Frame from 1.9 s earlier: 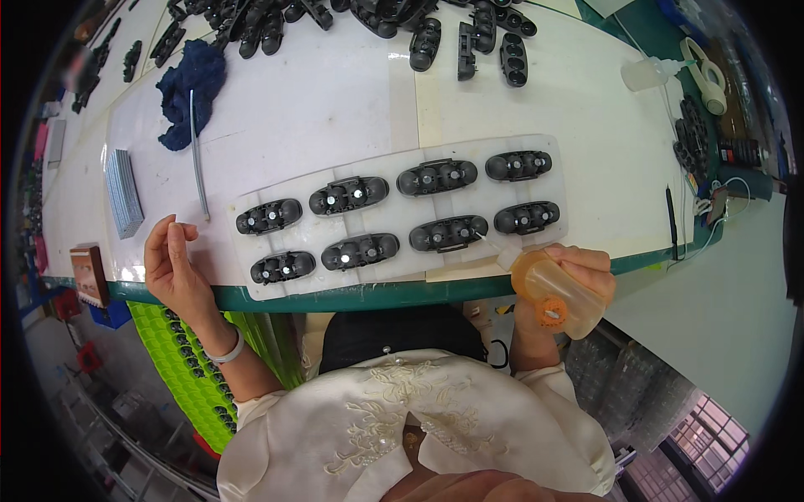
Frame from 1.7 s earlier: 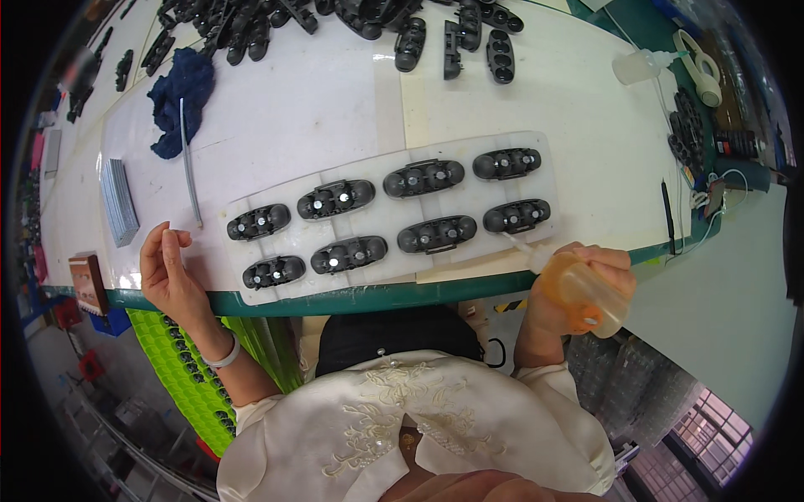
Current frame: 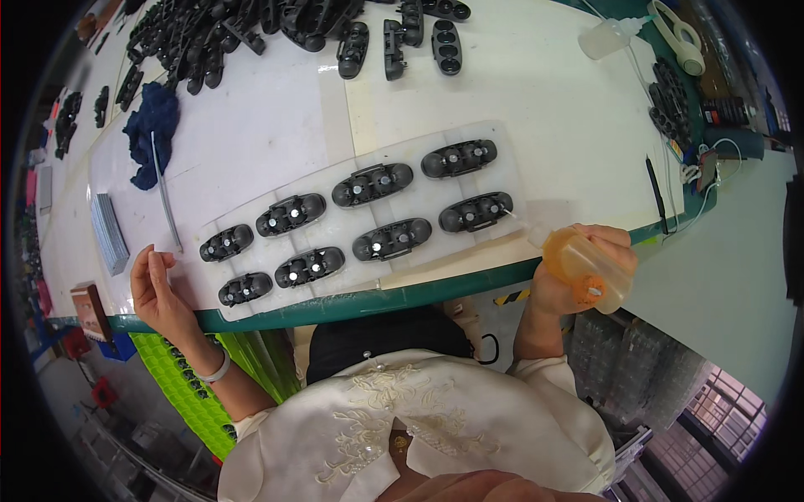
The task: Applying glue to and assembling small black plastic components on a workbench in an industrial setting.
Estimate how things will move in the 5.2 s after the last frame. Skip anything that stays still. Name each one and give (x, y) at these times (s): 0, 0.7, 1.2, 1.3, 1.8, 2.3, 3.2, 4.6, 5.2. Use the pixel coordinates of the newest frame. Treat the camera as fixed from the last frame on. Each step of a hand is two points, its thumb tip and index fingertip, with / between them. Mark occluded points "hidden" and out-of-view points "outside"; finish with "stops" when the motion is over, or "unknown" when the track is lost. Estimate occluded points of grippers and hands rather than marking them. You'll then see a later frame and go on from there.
amber glue squeeze bottle: (584, 267) (577, 273) (576, 268) (574, 270) (592, 265) (653, 127) (623, 139) hidden hidden
black oval part with magnets: (226, 242) (226, 242) (226, 242) (226, 242) (226, 242) (226, 242) (226, 242) (118, 359) (249, 452)
black oval part with magnets: (459, 158) (459, 158) (459, 158) (459, 158) (459, 158) (459, 158) (459, 158) (498, 213) (212, 400)
right hand: (586, 276)/(587, 239) (570, 260)/(577, 242) (559, 254)/(579, 240) (550, 253)/(577, 243) (570, 275)/(606, 246) (658, 137)/(675, 118) (616, 153)/(641, 135) (518, 218)/(503, 156) (221, 396)/(210, 383)

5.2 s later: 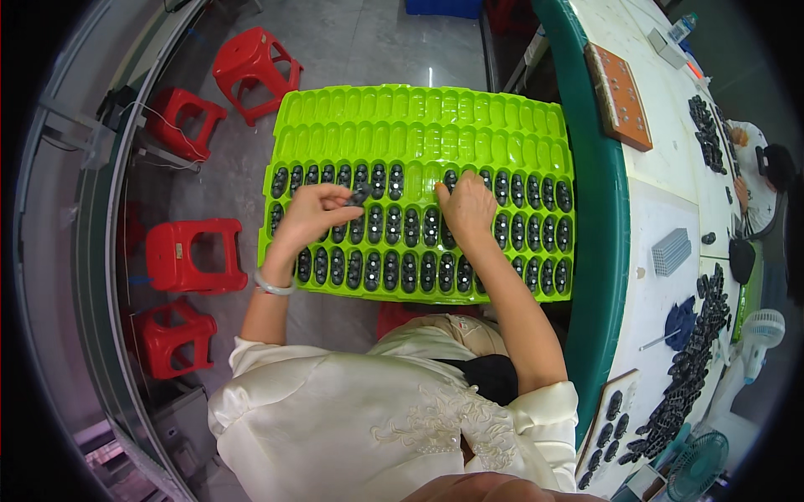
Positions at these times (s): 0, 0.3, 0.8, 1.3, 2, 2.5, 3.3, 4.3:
black oval part with magnets: (358, 197) (410, 178) hidden hidden (453, 183) stops
black oval part with magnets: (614, 405) (614, 405) (614, 405) (613, 401) (409, 196) (280, 137) (301, 140) (287, 137)
black oval part with magnets: (585, 479) (585, 479) (585, 479) (579, 477) (462, 202) (435, 184) stops
left hand: (359, 212)/(352, 197) (415, 190)/(397, 169) (554, 274)/(571, 246) (604, 395)/(617, 393) (400, 216)/(392, 198) (284, 146)/(275, 145) (294, 145)/(292, 125) (294, 138)/(274, 131)
right hand: (442, 188)/(467, 187) (455, 229)/(490, 229) (577, 479)/(600, 479) (571, 485)/(584, 482) (455, 210)/(479, 206) (433, 212)/(463, 210) (603, 298)/(589, 300) (594, 300)/(581, 304)

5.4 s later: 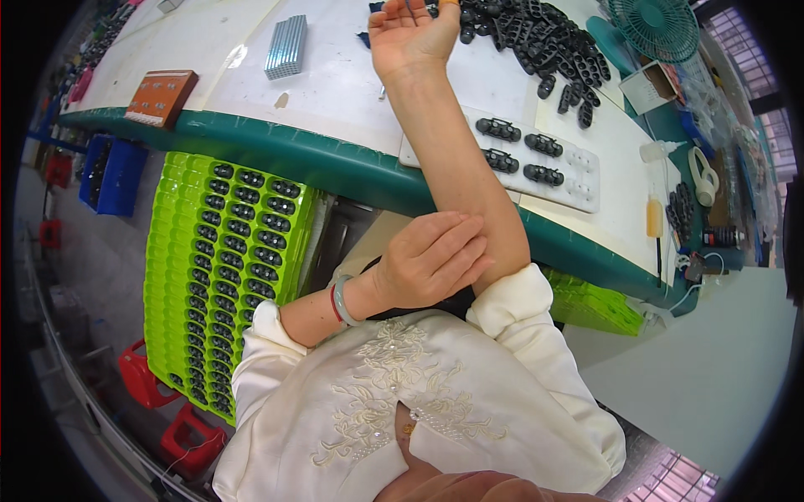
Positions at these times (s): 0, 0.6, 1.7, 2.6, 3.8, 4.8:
black oval part with magnets: (499, 129) (499, 129) (499, 129) (493, 130) (181, 340) (177, 368)
black oval part with magnets: (544, 174) (544, 174) (544, 174) (544, 174) (201, 172) (194, 171)
left hand: (475, 247)/(478, 229) (408, 162)/(396, 127) (399, 130)/(408, 93) (482, 135)/(486, 111) (195, 346)/(189, 340) (185, 367)/(182, 377)
right hand: outside outside/(348, 6) (316, 15)/(309, 18) (569, 198)/(571, 173) (206, 181)/(211, 161) (226, 206)/(232, 190)

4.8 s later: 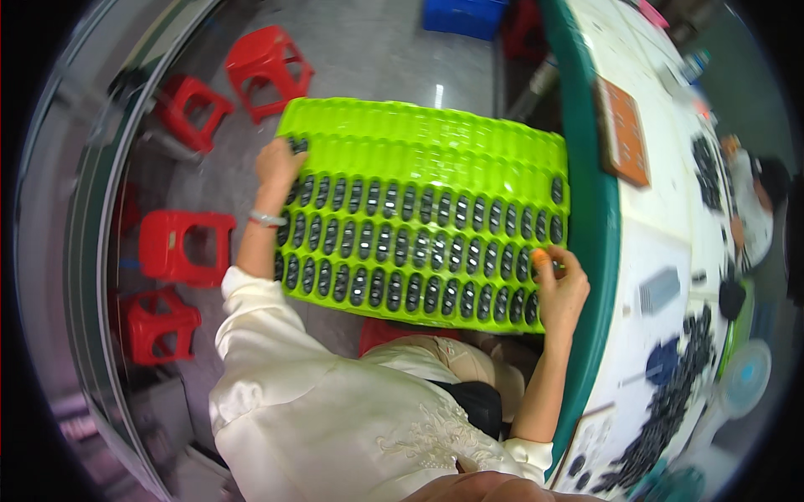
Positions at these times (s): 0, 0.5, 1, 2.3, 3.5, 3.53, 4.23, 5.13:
black oval part with magnets: (577, 464) (577, 464) (581, 459) (295, 187) hidden hidden hidden hidden
black oval part with magnets: (583, 481) (583, 481) (583, 481) (530, 178) hidden hidden hidden hidden
left hand: (300, 156)/(285, 149) (459, 177)/(453, 175) (567, 454)/(586, 451) (295, 200)/(286, 192) (647, 347)/(663, 341) (651, 372)/(666, 367) (623, 449)/(651, 441) (633, 428)/(643, 434)
right hand: (538, 255)/(549, 254) (573, 467)/(589, 467) (573, 486)/(590, 484) (525, 184)/(543, 188) (562, 489)/(571, 489) (571, 493)/(580, 494) (648, 455)/(645, 456) (628, 458)/(638, 459)

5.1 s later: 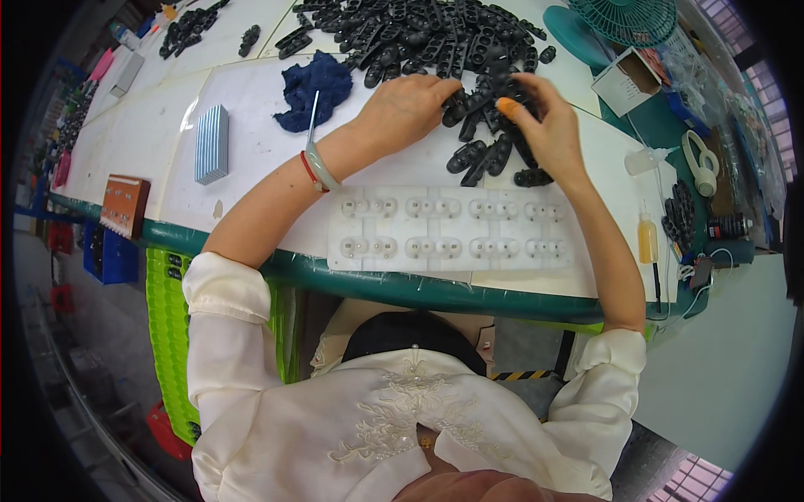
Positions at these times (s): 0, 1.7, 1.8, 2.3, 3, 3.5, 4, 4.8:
black oval plastic shell: hidden (451, 161) (451, 161) (456, 156) (492, 219) (490, 208) stops
black oval plastic shell: hidden hidden hidden (554, 168) (549, 211) (557, 210) (548, 210) (543, 210)
black oval plastic shell: hidden (466, 171) (466, 170) (580, 147) (552, 175) (604, 183) (563, 252) (542, 247)
black oval plastic shell: hidden hidden hidden (527, 178) (527, 178) (527, 178) (527, 178) (551, 162)
left hand: (436, 112)/(452, 90) (383, 207)/(383, 174) (400, 195)/(401, 162) (448, 164)/(458, 145) (485, 222)/(496, 202) (497, 222)/(509, 194) (532, 220)/(541, 203) (497, 146)/(507, 136)
right hand: (499, 109)/(511, 84) (493, 177)/(475, 156) (491, 174)/(476, 152) (582, 154)/(574, 146) (550, 189)/(553, 179) (612, 195)/(600, 176) (573, 266)/(569, 239) (552, 189)/(554, 171)

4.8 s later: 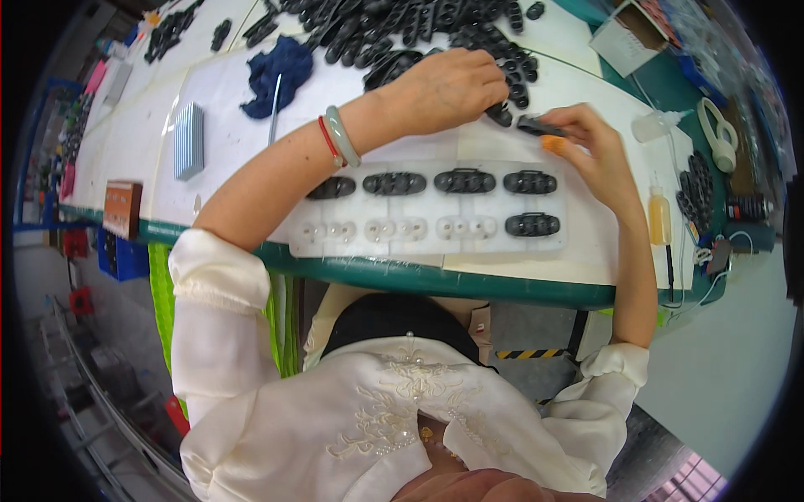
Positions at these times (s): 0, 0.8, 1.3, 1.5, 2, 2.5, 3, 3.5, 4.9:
black oval plastic shell: (541, 127) (464, 226) stops
black oval plastic shell: (498, 112) (404, 227) (396, 227) stops
black oval plastic shell: hidden hidden hidden hidden (343, 65) (393, 120) (310, 170) (345, 225) (336, 232)
left hand: (477, 111)/(486, 99) (386, 254)/(392, 233) (415, 96)/(420, 48) (429, 76)/(439, 58) (351, 20)/(372, 27) (395, 53)/(428, 75) (294, 154)/(322, 148) (331, 236)/(339, 204) outside
right hand: (543, 158)/(545, 137) (480, 247)/(474, 220) (505, 237)/(504, 210) (539, 229)/(538, 213) (575, 248)/(571, 239) (410, 128)/(388, 107) (464, 76)/(470, 35) (482, 213)/(467, 187) (558, 87)/(551, 72)

